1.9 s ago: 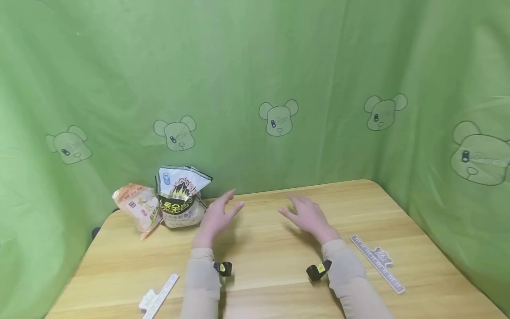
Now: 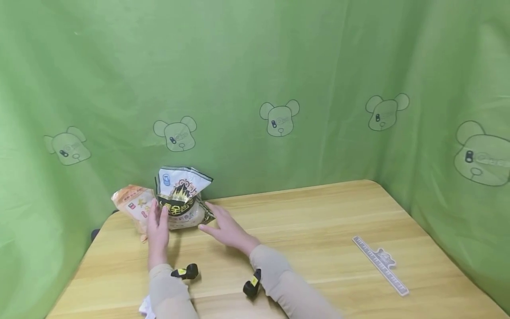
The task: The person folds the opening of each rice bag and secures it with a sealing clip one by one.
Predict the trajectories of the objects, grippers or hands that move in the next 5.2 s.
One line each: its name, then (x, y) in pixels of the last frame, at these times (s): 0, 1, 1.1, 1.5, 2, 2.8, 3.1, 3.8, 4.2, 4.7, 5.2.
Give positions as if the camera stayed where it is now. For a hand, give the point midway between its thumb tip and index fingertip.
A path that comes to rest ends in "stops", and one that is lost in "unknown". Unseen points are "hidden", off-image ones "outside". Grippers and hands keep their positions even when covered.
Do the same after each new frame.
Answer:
white and black rice bag: (182, 199) (183, 200) (182, 200) (184, 198) (192, 197) (208, 196) (213, 197) (228, 197) (239, 197) (251, 199) (265, 200)
left hand: (174, 202) (176, 201) (177, 201) (178, 201) (185, 200) (200, 198) (205, 198) (220, 197) (230, 197) (242, 198) (255, 200)
right hand: (217, 212) (209, 203) (208, 204) (210, 204) (219, 203) (237, 201) (241, 201) (258, 202) (269, 202) (283, 204) (297, 207)

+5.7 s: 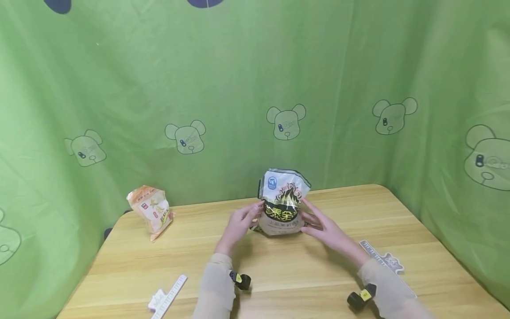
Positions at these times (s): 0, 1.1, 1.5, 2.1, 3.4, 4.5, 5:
white and black rice bag: (282, 203) (298, 209) (304, 213) (310, 218) stops
left hand: (273, 203) (289, 213) (295, 216) (300, 219) (281, 194) (300, 196) (299, 197)
right hand: (316, 212) (333, 220) (338, 224) (346, 231) (340, 184) (319, 185) (320, 184)

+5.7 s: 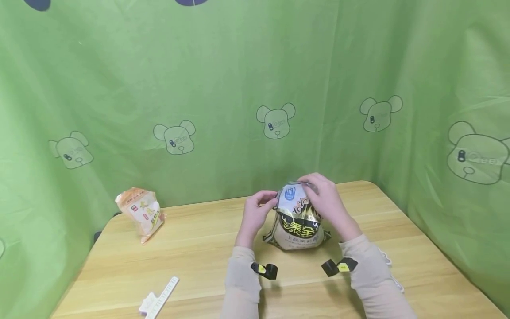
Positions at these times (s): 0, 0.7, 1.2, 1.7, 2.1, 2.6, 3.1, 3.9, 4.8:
left hand: (289, 196) (289, 193) (299, 193) (307, 191) (308, 190) (304, 192) (297, 196) (291, 199) (306, 192)

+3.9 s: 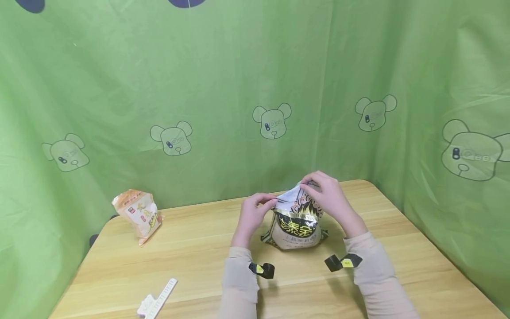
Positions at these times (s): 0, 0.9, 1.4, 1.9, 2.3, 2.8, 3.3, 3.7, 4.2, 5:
left hand: (288, 198) (303, 192) (300, 193) (284, 204) (261, 218) (232, 235) (208, 258) (198, 265) (178, 273) (163, 299)

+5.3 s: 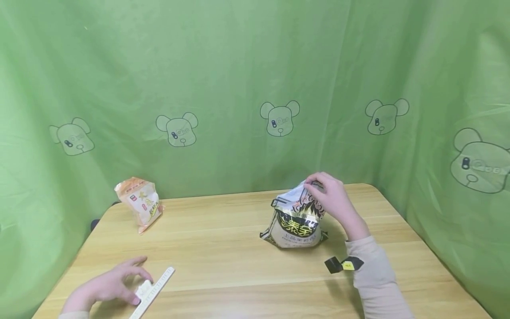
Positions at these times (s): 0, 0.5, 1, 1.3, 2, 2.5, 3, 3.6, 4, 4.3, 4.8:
white and purple sealing clip: (151, 292) (155, 283) (155, 282) (157, 270) (158, 267) (160, 263) (163, 249) (177, 228) (187, 217) (194, 209) (205, 194)
left hand: (159, 289) (168, 274) (175, 274) (175, 264) (178, 258) (178, 258) (183, 245) (197, 223) (207, 212) (213, 205) (221, 192)

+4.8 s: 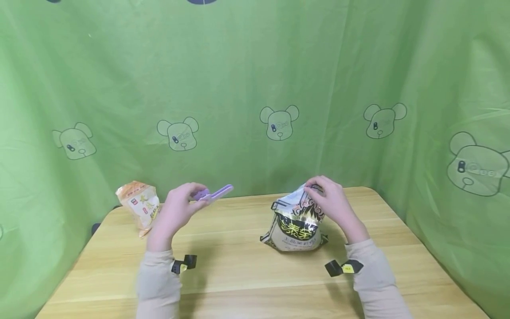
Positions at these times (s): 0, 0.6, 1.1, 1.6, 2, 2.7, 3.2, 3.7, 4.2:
white and purple sealing clip: (208, 197) (220, 188) (237, 192) (245, 193) (252, 196) (258, 198) (262, 200) (266, 202) (272, 203)
left hand: (221, 195) (234, 185) (251, 188) (257, 189) (262, 193) (266, 196) (270, 199) (275, 201) (282, 202)

